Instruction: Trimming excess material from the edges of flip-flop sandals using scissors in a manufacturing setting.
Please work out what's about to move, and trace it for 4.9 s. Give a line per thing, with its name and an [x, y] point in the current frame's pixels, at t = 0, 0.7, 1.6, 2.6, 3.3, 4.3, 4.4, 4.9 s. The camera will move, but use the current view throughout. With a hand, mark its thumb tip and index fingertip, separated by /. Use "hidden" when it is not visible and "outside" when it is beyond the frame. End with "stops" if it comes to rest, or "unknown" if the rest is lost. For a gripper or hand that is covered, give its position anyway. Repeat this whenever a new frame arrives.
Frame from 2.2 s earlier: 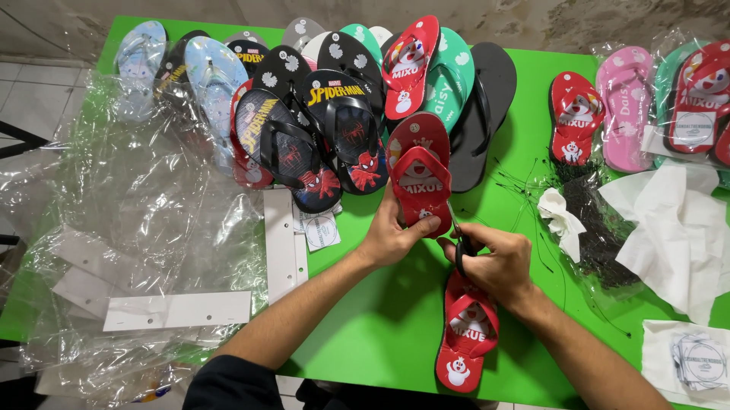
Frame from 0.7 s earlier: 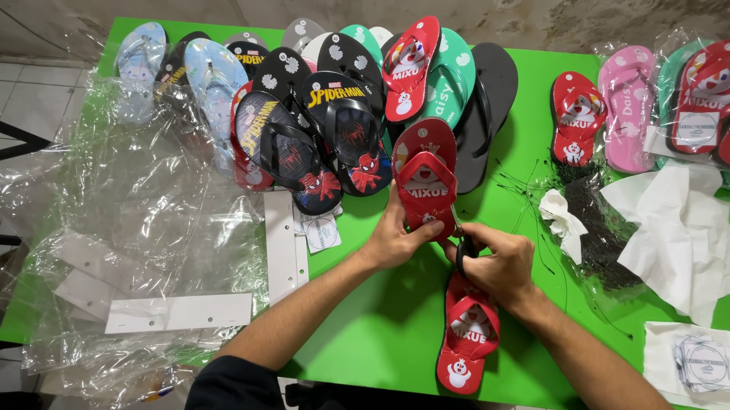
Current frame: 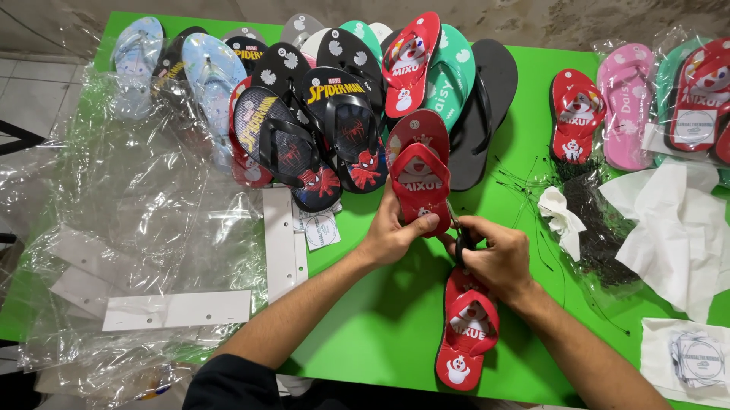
red Mixue flip-flop: [420, 172] [422, 176] [426, 177] [454, 208] [449, 221] [424, 201] stops
black-handled scissors: [459, 233] [461, 234] [460, 235] [516, 207] [505, 218] [463, 229] stops
left hand: [442, 218]/[428, 177] [443, 226]/[426, 181] [442, 221]/[428, 179] [424, 232]/[447, 175] [454, 260]/[449, 201] [423, 200]/[425, 185] stops
right hand: [450, 240]/[454, 225] [449, 242]/[456, 230] [447, 237]/[453, 228] [498, 202]/[500, 208] [477, 221]/[488, 211] [447, 229]/[457, 214] [450, 228]/[458, 213] [477, 234]/[464, 213]

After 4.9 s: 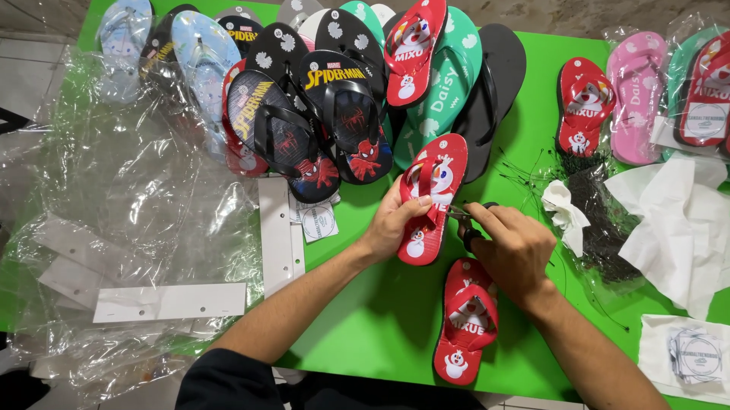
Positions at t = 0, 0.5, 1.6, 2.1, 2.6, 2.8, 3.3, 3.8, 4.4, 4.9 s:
red Mixue flip-flop: [431, 197] [429, 197] [423, 186] [416, 183] [421, 183] stops
black-handled scissors: [467, 220] [465, 220] [466, 224] [475, 222] [461, 233] stops
left hand: [428, 196]/[431, 181] [425, 196]/[427, 181] [423, 198]/[414, 178] [421, 198]/[408, 175] stops
right hand: [480, 228]/[468, 207] [470, 225]/[464, 209] [461, 227]/[461, 209] [455, 230]/[468, 213] [439, 239]/[457, 215] [442, 240]/[461, 218] [443, 237]/[466, 222] stops

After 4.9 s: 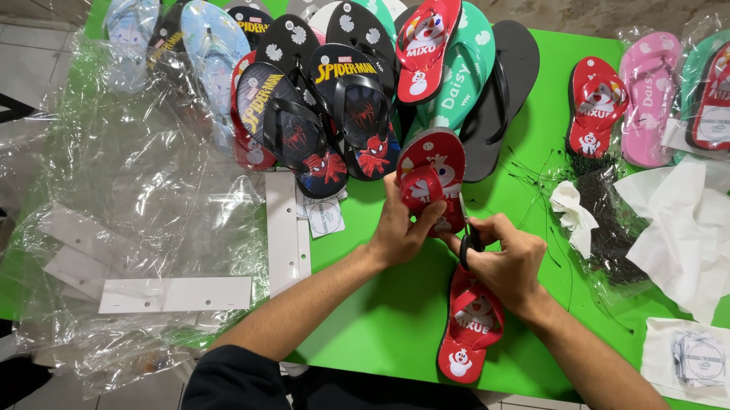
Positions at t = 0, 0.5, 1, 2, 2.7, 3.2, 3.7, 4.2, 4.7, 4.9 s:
red Mixue flip-flop: [432, 182] [431, 181] [431, 181] [428, 180] [438, 197] [440, 198] [441, 208] [443, 213] [439, 204] [443, 198]
black-handled scissors: [468, 233] [469, 233] [469, 234] [468, 234] [476, 218] [480, 218] [489, 218] [516, 221] [506, 225] [502, 234]
left hand: [438, 200]/[417, 173] [439, 199]/[418, 173] [437, 199]/[419, 172] [435, 198]/[416, 173] [433, 207]/[434, 177] [430, 203]/[438, 182] [438, 207]/[449, 193] [441, 212]/[448, 202] [389, 167]/[454, 189] [361, 175]/[459, 195]
right hand: [448, 234]/[471, 224] [449, 234]/[471, 223] [446, 236]/[467, 224] [448, 238]/[470, 223] [471, 219]/[482, 208] [475, 214]/[485, 207] [495, 211]/[490, 206] [478, 219]/[522, 201] [470, 234]/[511, 212] [469, 235]/[505, 224]

